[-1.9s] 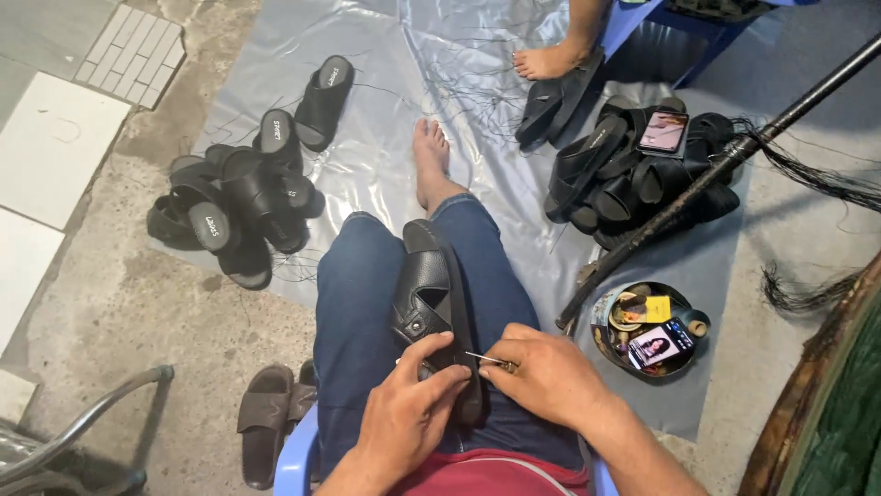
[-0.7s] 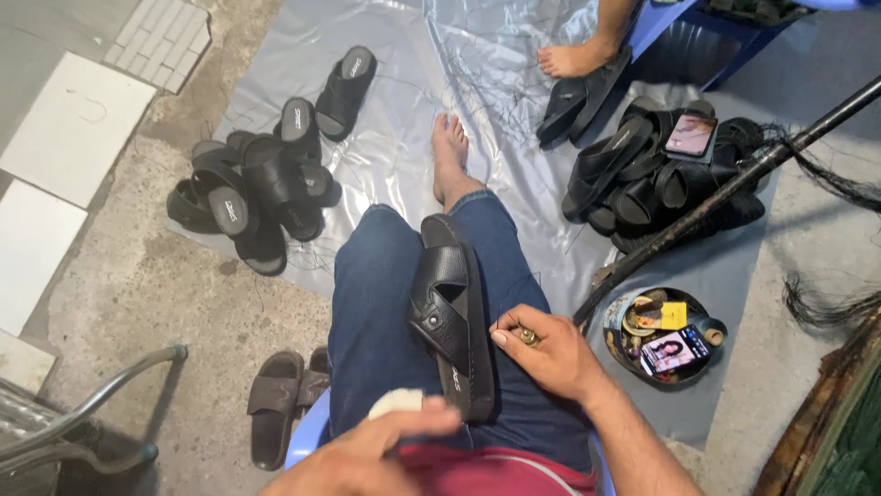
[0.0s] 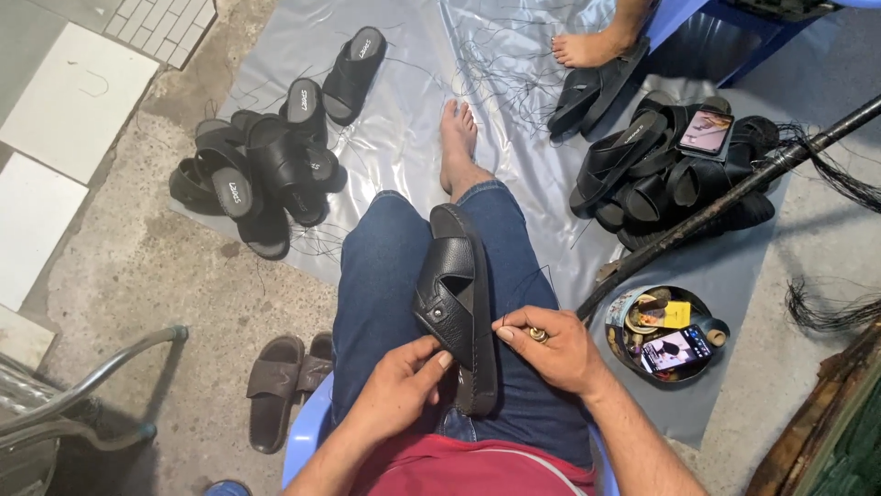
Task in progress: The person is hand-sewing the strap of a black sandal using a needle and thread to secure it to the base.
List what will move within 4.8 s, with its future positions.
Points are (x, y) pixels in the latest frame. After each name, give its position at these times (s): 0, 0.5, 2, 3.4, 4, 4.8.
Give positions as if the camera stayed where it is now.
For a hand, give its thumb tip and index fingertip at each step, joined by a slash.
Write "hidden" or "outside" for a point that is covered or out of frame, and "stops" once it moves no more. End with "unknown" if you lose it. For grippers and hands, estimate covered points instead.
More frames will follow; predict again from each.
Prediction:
brass-handled sewing awl: (535, 333) (533, 336) (477, 345) hidden hidden (531, 351)
left hand: (444, 365)/(459, 355) (436, 365)/(457, 352) (452, 360)/(451, 361) (435, 385)/(446, 382) (450, 377)/(433, 377) (479, 359)/(481, 349)
right hand: (506, 335)/(499, 330) (505, 340)/(500, 331) (505, 355)/(475, 343) (508, 350)/(498, 339) (505, 360)/(484, 347) (510, 366)/(497, 328)

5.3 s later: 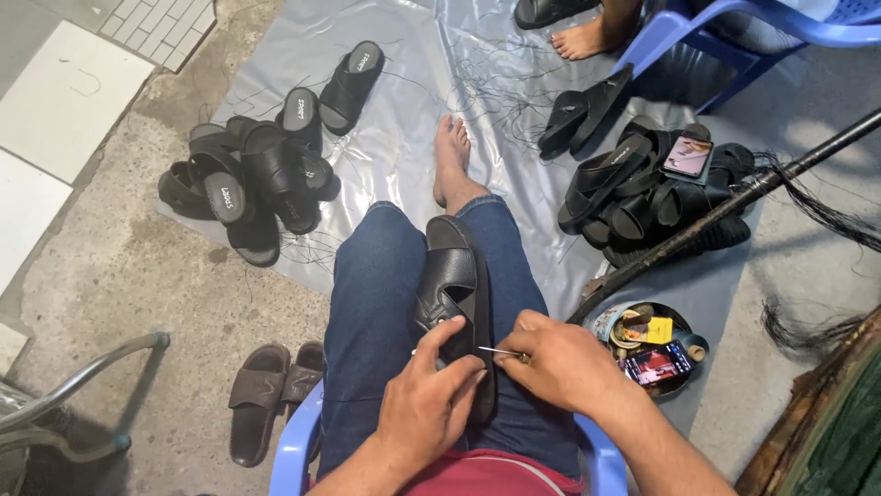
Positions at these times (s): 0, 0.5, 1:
brass-handled sewing awl: (512, 354) (514, 341) (516, 328)
left hand: (475, 380)/(475, 365) (461, 394)/(459, 374) (409, 466)/(424, 470)
right hand: (506, 362)/(506, 354) (781, 264)/(786, 232) (498, 331)/(495, 322)

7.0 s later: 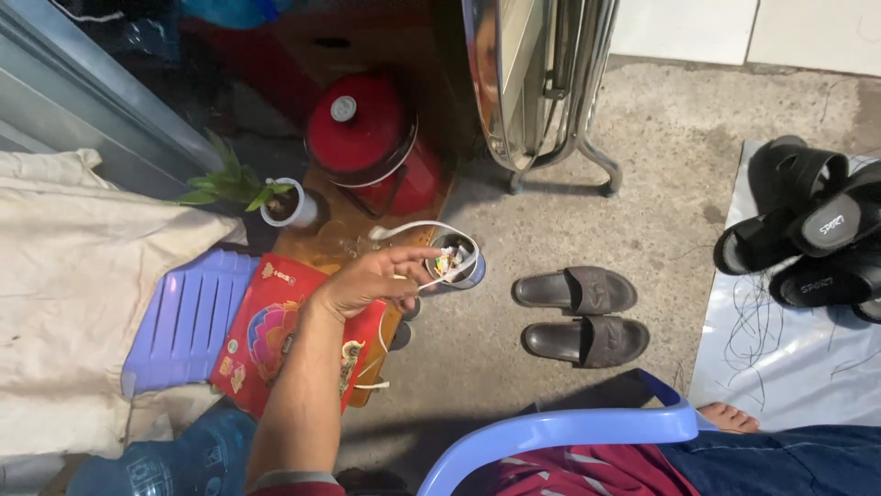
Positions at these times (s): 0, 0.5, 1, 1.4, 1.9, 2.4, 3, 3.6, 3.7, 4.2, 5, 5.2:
white cable: (468, 242) (327, 315) (359, 294) hidden hidden hidden hidden hidden hidden hidden hidden hidden
left hand: (412, 286)/(432, 251) (203, 236)/(196, 241) (319, 267)/(314, 264) (705, 435)/(723, 428) outside outside outside outside outside outside outside outside

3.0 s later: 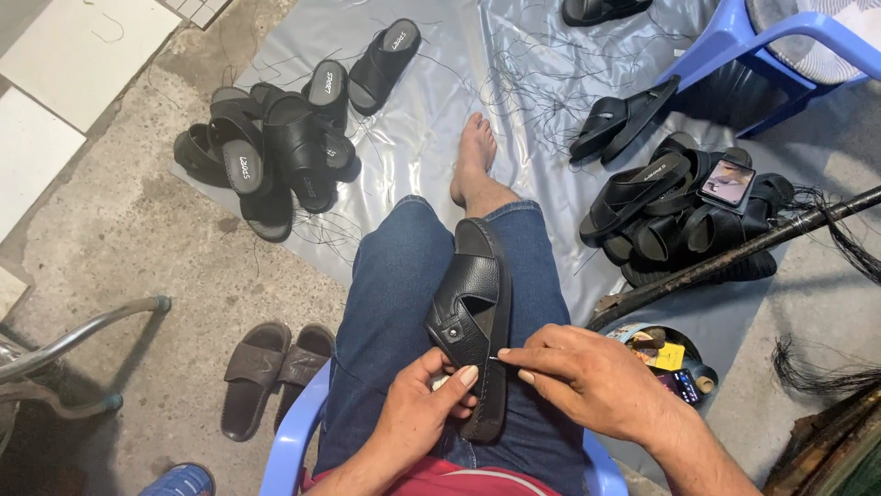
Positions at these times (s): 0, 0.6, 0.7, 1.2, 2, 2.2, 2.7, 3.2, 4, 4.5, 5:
black cross-strap sandal: (472, 322) (472, 324) (472, 324) (473, 324) (473, 324) (476, 321) (476, 322) (485, 318) (479, 319) (494, 322) (493, 321)
left hand: (469, 377)/(469, 373) (469, 378)/(471, 376) (469, 379)/(471, 376) (469, 378)/(471, 375) (470, 381)/(469, 375) (473, 389)/(471, 378) (481, 393)/(484, 386) (491, 403)/(499, 383) (489, 401)/(497, 388) (526, 404)/(524, 358) (541, 417)/(531, 363)
right hand: (535, 379)/(507, 361) (539, 380)/(506, 362) (538, 380)/(507, 362) (539, 381)/(506, 363) (533, 378)/(505, 359) (531, 379)/(506, 355) (527, 379)/(507, 354) (543, 377)/(527, 359) (526, 372)/(518, 357) (555, 365)/(549, 352) (551, 361)/(545, 350)

